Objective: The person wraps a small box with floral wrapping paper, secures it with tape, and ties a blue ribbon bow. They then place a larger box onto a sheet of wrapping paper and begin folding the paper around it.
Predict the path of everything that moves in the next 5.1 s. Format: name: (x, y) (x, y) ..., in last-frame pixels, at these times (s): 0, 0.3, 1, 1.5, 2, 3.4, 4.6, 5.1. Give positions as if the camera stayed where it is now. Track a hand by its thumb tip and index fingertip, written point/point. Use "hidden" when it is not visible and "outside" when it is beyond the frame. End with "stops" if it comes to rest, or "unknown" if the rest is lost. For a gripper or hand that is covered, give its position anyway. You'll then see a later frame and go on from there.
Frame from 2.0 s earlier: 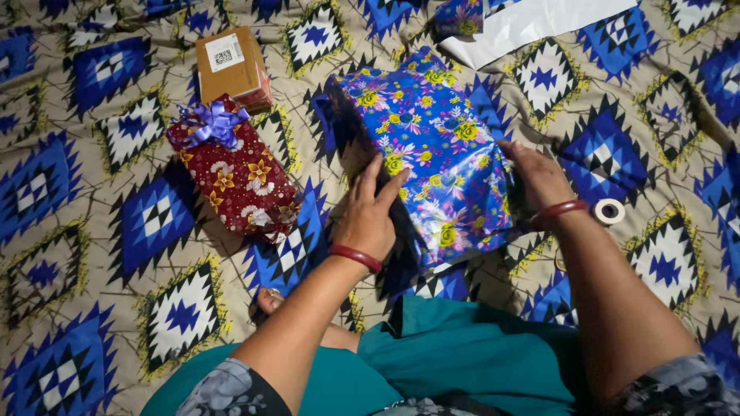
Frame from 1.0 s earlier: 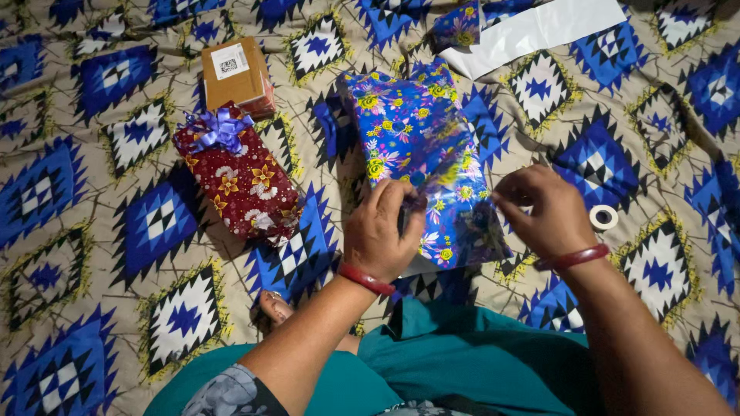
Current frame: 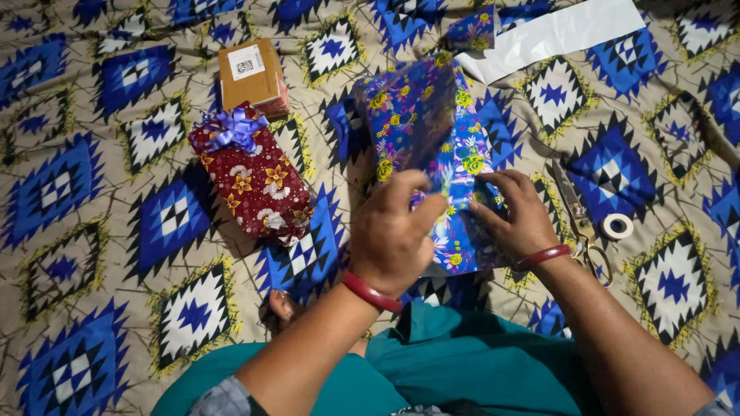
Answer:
blue floral wrapping paper around a box: (430, 162) (426, 171) (427, 185) (432, 197) (431, 200) (422, 200) stops
left hand: (422, 220)/(433, 208) (345, 203)/(328, 198) (402, 201)/(377, 163) (406, 204)/(383, 168) (409, 219)/(396, 177) (336, 163)/(369, 164) (381, 195)/(371, 199) (386, 194)/(370, 208)
right hand: (472, 208)/(483, 176) (474, 207)/(483, 176) (502, 189)/(495, 174) (492, 197)/(493, 201) (479, 208)/(493, 214) (494, 206)/(493, 208) (461, 211)/(490, 168) (471, 203)/(490, 168)

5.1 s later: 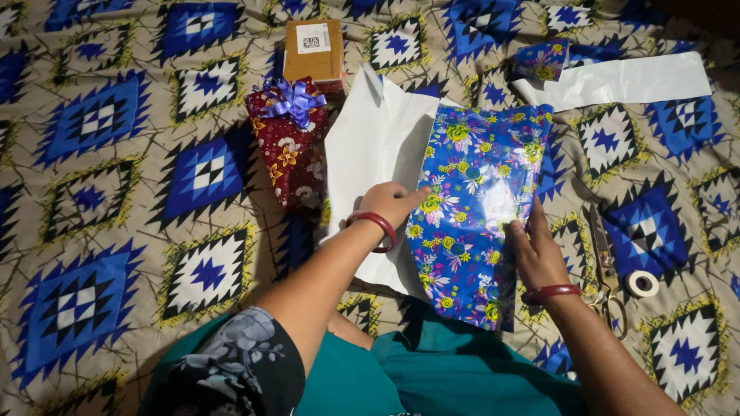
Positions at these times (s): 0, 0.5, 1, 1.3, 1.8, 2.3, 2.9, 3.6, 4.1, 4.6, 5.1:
left hand: (426, 196)/(405, 206) (423, 236)/(407, 233) (425, 265)/(409, 259) (417, 266)/(406, 246) (481, 300)/(482, 257) (454, 279)/(458, 209) (455, 278)/(458, 206) (455, 279)/(460, 208) (452, 283)/(457, 210) (436, 271)/(450, 211) (418, 185)/(422, 133)
right hand: (512, 222)/(536, 192) (511, 225)/(536, 193) (513, 223)/(538, 193) (505, 221)/(527, 190) (502, 225)/(530, 193) (469, 216)/(514, 178) (464, 153)/(489, 133) (479, 149)/(501, 120) (462, 177)/(495, 136) (476, 258)/(493, 211) (463, 246)/(478, 200)

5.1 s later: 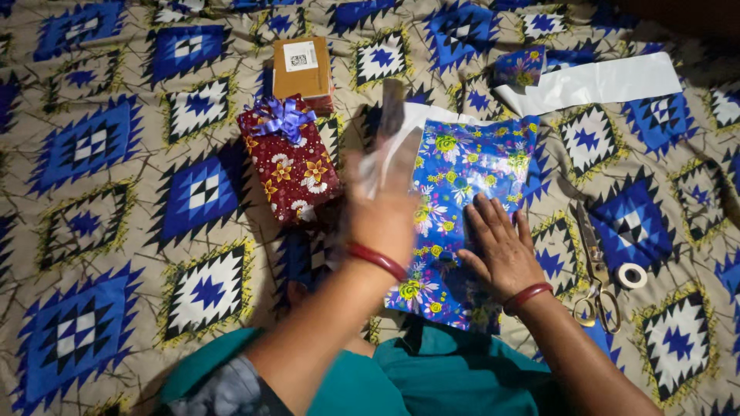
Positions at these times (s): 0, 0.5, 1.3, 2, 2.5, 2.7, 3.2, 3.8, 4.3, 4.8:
blue floral wrapping paper around a box: (453, 215) (446, 216) (459, 210) (467, 206) (469, 207) (468, 208) (475, 211) stops
left hand: (415, 196)/(416, 144) (332, 193)/(352, 157) (421, 225)/(443, 173) (495, 271)/(493, 219) (505, 290)/(506, 239) (469, 194)/(457, 179) (455, 212)/(435, 161) (469, 233)/(468, 181) (466, 230)/(463, 177) (461, 235)/(460, 183)
right hand: (460, 253)/(471, 207) (460, 242)/(466, 205) (436, 233)/(433, 206) (525, 184)/(500, 192) (501, 199)/(526, 195) (504, 198)/(529, 195) (513, 200)/(535, 203) (521, 206)/(538, 204) (438, 199)/(443, 155) (441, 185)/(445, 148)

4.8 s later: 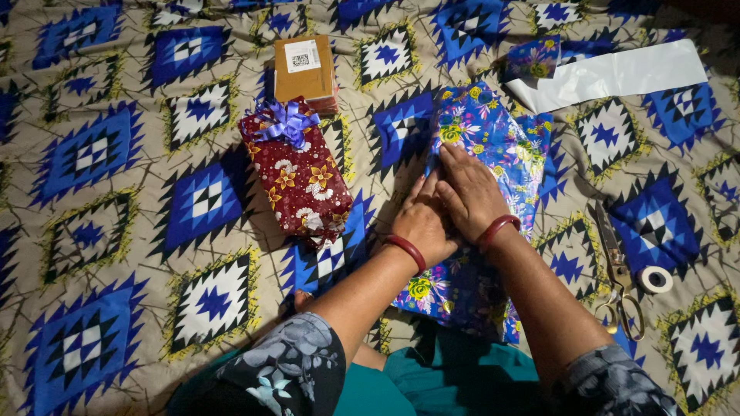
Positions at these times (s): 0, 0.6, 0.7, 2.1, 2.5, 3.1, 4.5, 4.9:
right hand: (441, 185)/(444, 149) (459, 169)/(474, 136) (461, 169)/(482, 134) (513, 157)/(520, 149) (502, 157)/(519, 148) (518, 122)/(541, 100) (531, 165)/(526, 170) (606, 167)/(588, 171)

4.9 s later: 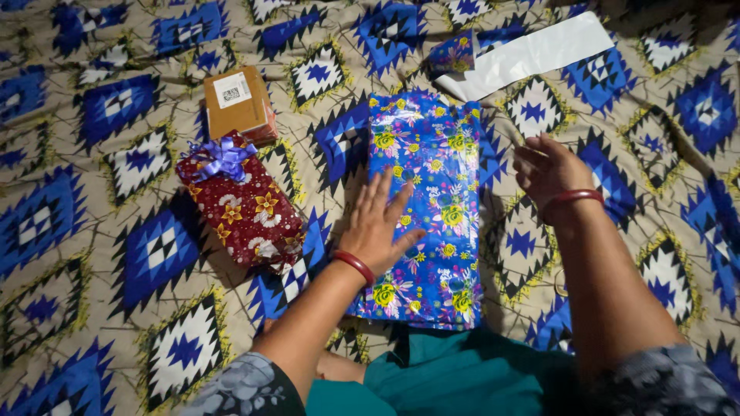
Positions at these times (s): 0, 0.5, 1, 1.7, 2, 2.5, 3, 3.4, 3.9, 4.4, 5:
left hand: (422, 229)/(409, 177) (387, 228)/(364, 192) (416, 279)/(425, 229) (421, 291)/(435, 235) (414, 248)/(400, 205) (374, 219)/(359, 224) (336, 306)/(329, 286) (417, 264)/(416, 207) (403, 280)/(407, 236) (418, 282)/(417, 218) (414, 283)/(418, 216)
right hand: (545, 136)/(530, 143) (539, 173)/(527, 174) (471, 202)/(477, 210) (465, 213)/(471, 204) (452, 230)/(460, 210) (451, 231)/(449, 223) (452, 230)/(454, 220) (453, 231)/(455, 220) (398, 250)/(408, 197) (412, 229)/(430, 183) (476, 198)/(480, 172)

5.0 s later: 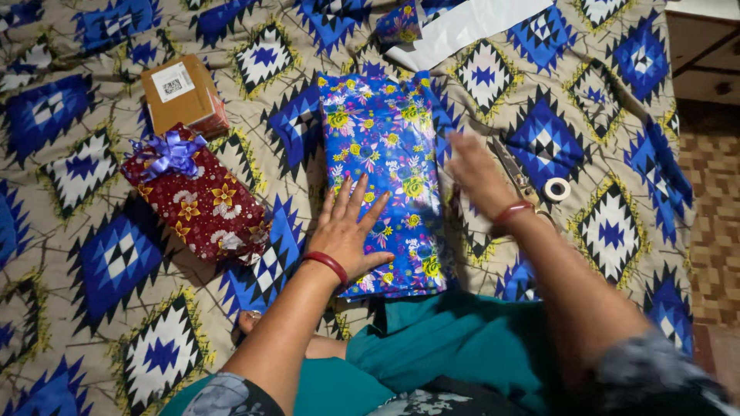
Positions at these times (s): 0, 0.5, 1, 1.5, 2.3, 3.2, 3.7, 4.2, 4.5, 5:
small piece of clear tape: hidden hidden hidden hidden hidden (409, 198) (398, 196) (398, 206) (435, 183) (430, 191)
left hand: (392, 260)/(389, 191) (391, 265)/(389, 191) (390, 266)/(390, 191) (389, 266)/(390, 191) (390, 266)/(391, 190) (405, 219)/(395, 202) (392, 207)/(390, 202) (394, 211)/(390, 207) (399, 216)/(393, 212) (400, 220)/(395, 213)
right hand: (447, 167)/(449, 139) (528, 216)/(529, 207) (539, 217)/(537, 211) (542, 227)/(543, 216) (538, 208)/(541, 202) (416, 192)/(418, 183) (411, 193)/(404, 189) (408, 211)/(403, 204) (442, 188)/(441, 181) (442, 195)/(436, 188)

